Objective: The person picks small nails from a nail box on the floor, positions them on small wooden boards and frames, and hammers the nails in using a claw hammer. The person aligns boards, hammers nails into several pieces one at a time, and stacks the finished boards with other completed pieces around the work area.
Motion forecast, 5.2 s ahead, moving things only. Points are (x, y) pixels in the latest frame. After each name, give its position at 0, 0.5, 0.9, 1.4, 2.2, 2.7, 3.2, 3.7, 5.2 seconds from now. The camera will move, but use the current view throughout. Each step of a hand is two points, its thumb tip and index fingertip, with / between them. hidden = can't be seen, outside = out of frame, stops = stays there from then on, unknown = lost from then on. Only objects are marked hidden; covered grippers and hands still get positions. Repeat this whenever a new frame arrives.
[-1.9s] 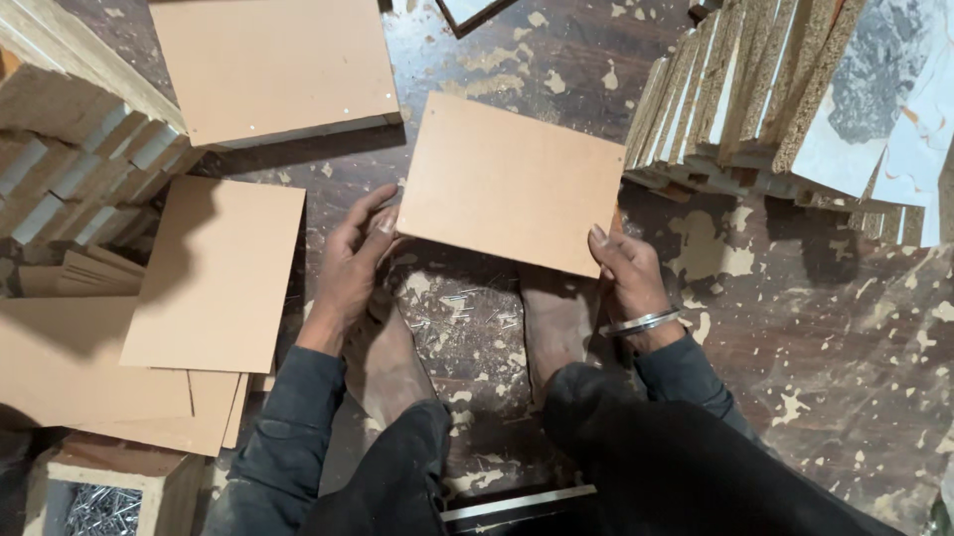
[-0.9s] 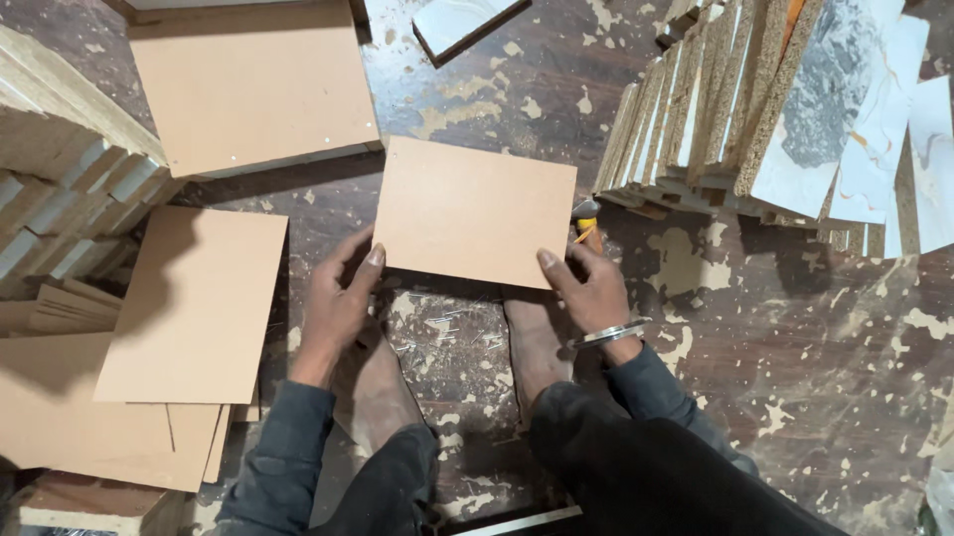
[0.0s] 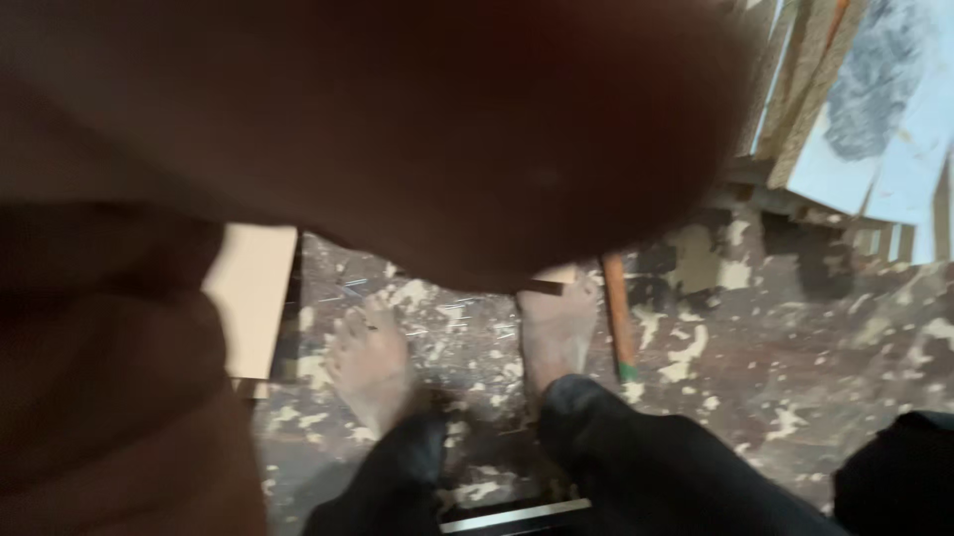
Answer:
tan-topped wooden box frame: (556, 275) (556, 275) (556, 275) (556, 275) (556, 275) (492, 204) (485, 203) (468, 202) (463, 189)
left hand: (440, 119)/outside (504, 105)/outside (520, 133)/outside (464, 181)/outside (364, 425)/(366, 330) (442, 251)/(405, 190) (439, 258)/(400, 191) (426, 261)/(368, 196) (408, 251)/(395, 205)
right hand: (535, 316)/(542, 255) (477, 263)/(495, 214) (464, 242)/(486, 193) (569, 306)/(577, 230) (574, 303)/(585, 238) (529, 288)/(588, 203) (542, 264)/(584, 198) (545, 279)/(565, 215) outside

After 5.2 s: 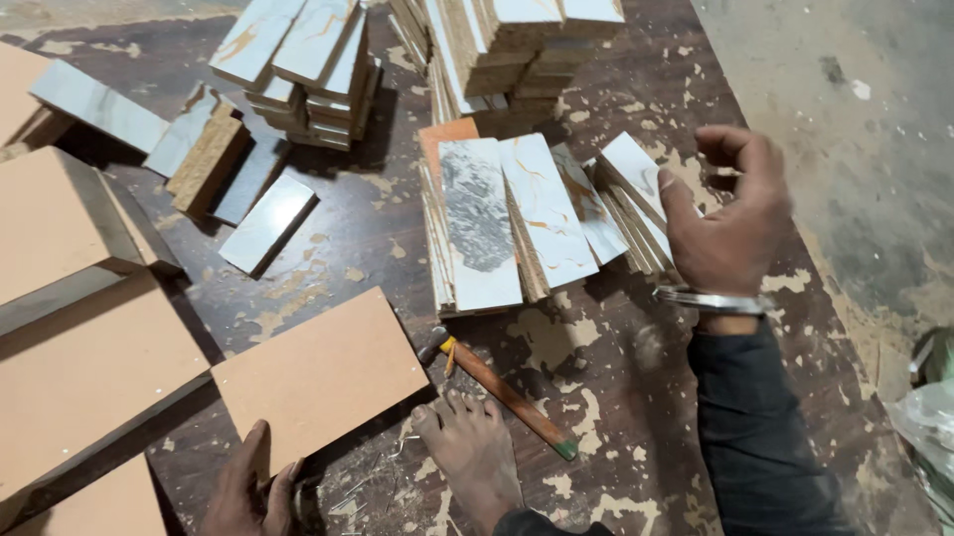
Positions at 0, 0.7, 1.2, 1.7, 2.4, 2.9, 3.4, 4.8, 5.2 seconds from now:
tan-topped wooden box frame: (320, 381) (324, 371) (317, 376) (309, 347) (304, 336) (304, 342) (311, 337) (319, 347) (318, 351)
white laminated chipboard strip: (638, 176) (619, 369) (422, 436) (396, 405) (349, 399) (361, 399) (356, 397) (347, 416) (330, 422)
left hand: (293, 466)/(260, 429) (297, 465)/(260, 410) (272, 460)/(251, 417) (280, 435)/(239, 393) (265, 429)/(245, 386) (272, 445)/(254, 404) (268, 417)/(223, 393) (260, 426)/(252, 405) (256, 430)/(247, 405)
right hand: (670, 174)/(703, 146) (661, 381)/(645, 383) (452, 425)/(445, 419) (413, 425)/(400, 366) (387, 400)/(373, 389) (404, 387)/(416, 332) (402, 376)/(419, 326) (403, 374)/(428, 344) (403, 361)/(424, 339)

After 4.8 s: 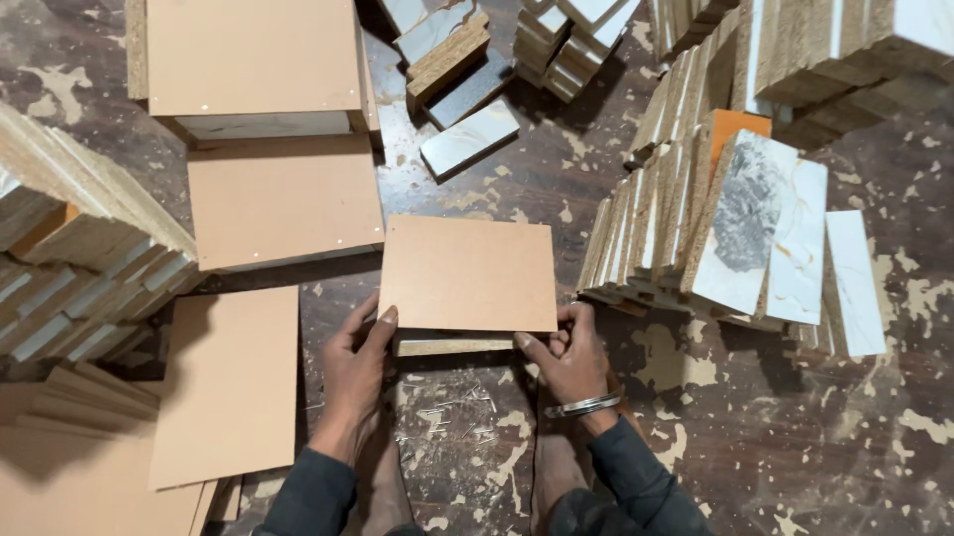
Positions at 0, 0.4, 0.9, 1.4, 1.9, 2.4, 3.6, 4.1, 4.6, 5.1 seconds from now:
tan-topped wooden box frame: (468, 274) (465, 277) (466, 281) (473, 276) (477, 276) (463, 279) (474, 278) (473, 277) (471, 283) (465, 302)
white laminated chipboard strip: (459, 345) (443, 342) (439, 342) (434, 341) (437, 344) (462, 348) hidden hidden hidden hidden
left hand: (391, 317)/(384, 296) (388, 319)/(381, 294) (402, 331)/(379, 295) (418, 363)/(371, 306) (414, 366)/(385, 306) (401, 355)/(405, 327) (398, 354)/(399, 330) (398, 332)/(399, 327) (398, 337)/(398, 338) (379, 347)/(387, 344)
right hand: (522, 333)/(553, 317) (527, 322)/(549, 311) (532, 332)/(555, 313) (554, 322)/(566, 306) (559, 321)/(570, 305) (552, 321)/(564, 305) (552, 328)/(566, 307) (542, 329)/(562, 305) (549, 329)/(564, 304) (545, 351)/(549, 311)

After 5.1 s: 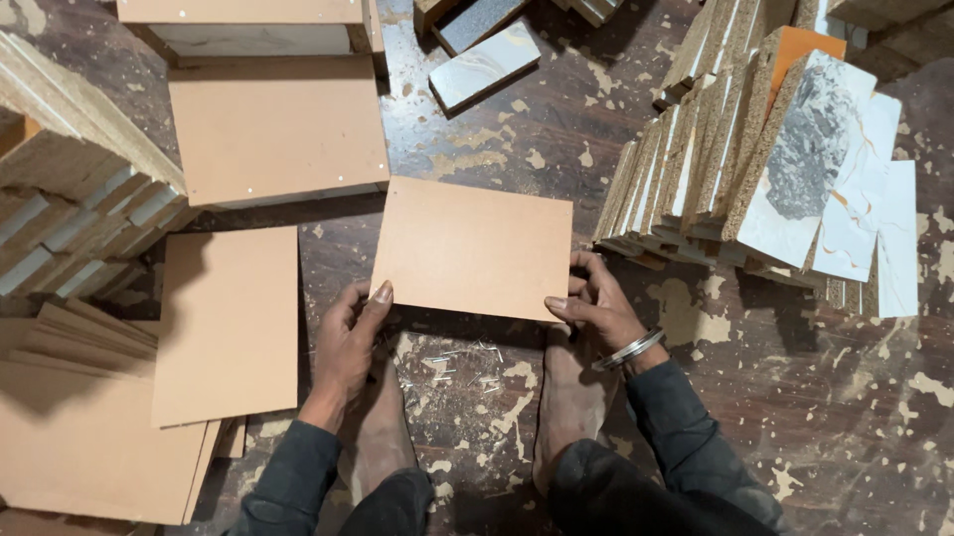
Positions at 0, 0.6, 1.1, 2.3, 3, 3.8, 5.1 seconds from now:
left hand: (385, 292)/(393, 289) (392, 289)/(393, 284) (401, 288)/(382, 258) (413, 318)/(404, 256) (414, 323)/(405, 264) (413, 322)/(410, 264) (400, 320)/(406, 261)
right hand: (556, 302)/(562, 261) (554, 298)/(569, 250) (552, 286)/(567, 240) (549, 299)/(566, 257) (549, 292)/(561, 252) (544, 292)/(559, 246) (541, 298)/(552, 267)

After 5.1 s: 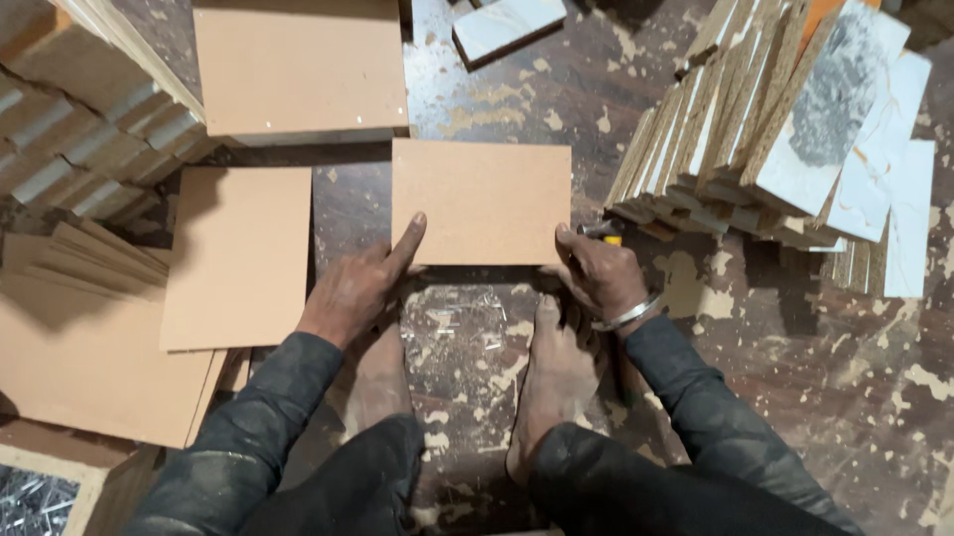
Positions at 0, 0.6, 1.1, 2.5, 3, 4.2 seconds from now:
tan-topped wooden box frame: (481, 203) (492, 198) (497, 190) (506, 170) (489, 188) (491, 206)
white laminated chipboard strip: hidden hidden (496, 255) (512, 235) (490, 260) hidden
left hand: (409, 274)/(419, 215) (415, 267)/(430, 213) (425, 247)/(427, 198) (441, 244)/(435, 198) (423, 264)/(422, 212) (411, 275)/(425, 227)
right hand: (548, 264)/(562, 233) (542, 268)/(586, 218) (593, 245)/(596, 210) (582, 211)/(565, 183) (559, 246)/(568, 293) (579, 268)/(593, 268)

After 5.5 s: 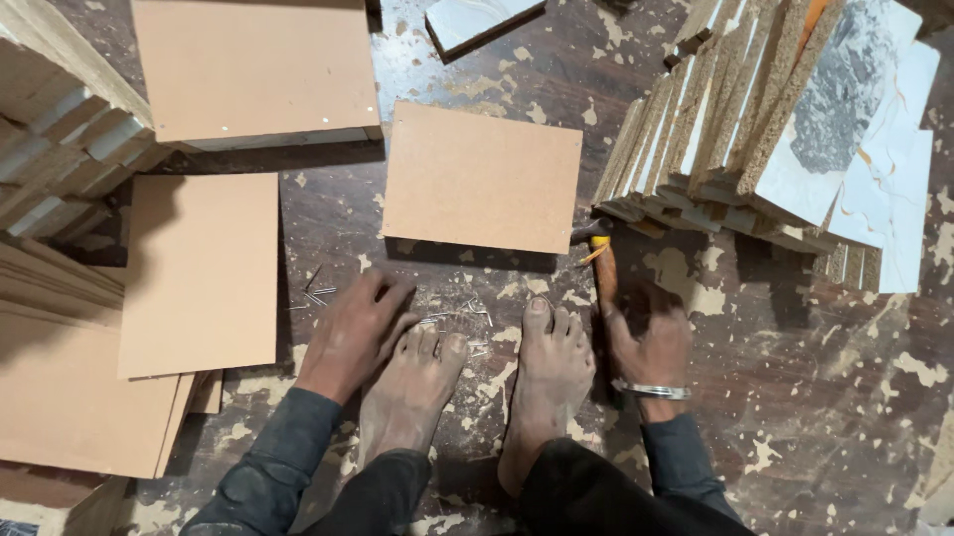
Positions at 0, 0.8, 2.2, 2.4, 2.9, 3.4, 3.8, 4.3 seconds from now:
wooden-handled hammer: (607, 298) (616, 320) (666, 344) (677, 349) (607, 322) (647, 317) (654, 326) (633, 341)
left hand: (404, 311)/(404, 284) (396, 302)/(401, 286) (520, 259)/(519, 243) (523, 260)/(528, 242) (522, 244)/(520, 236) (525, 245)/(522, 241) (534, 283)/(519, 185) (520, 279)/(515, 175)
right hand: (601, 307)/(629, 287) (593, 320)/(618, 300) (635, 412)/(626, 411) (627, 412)/(624, 412) (600, 387)/(608, 387) (619, 381)/(623, 381) (620, 388)/(611, 387) (613, 383)/(612, 365)

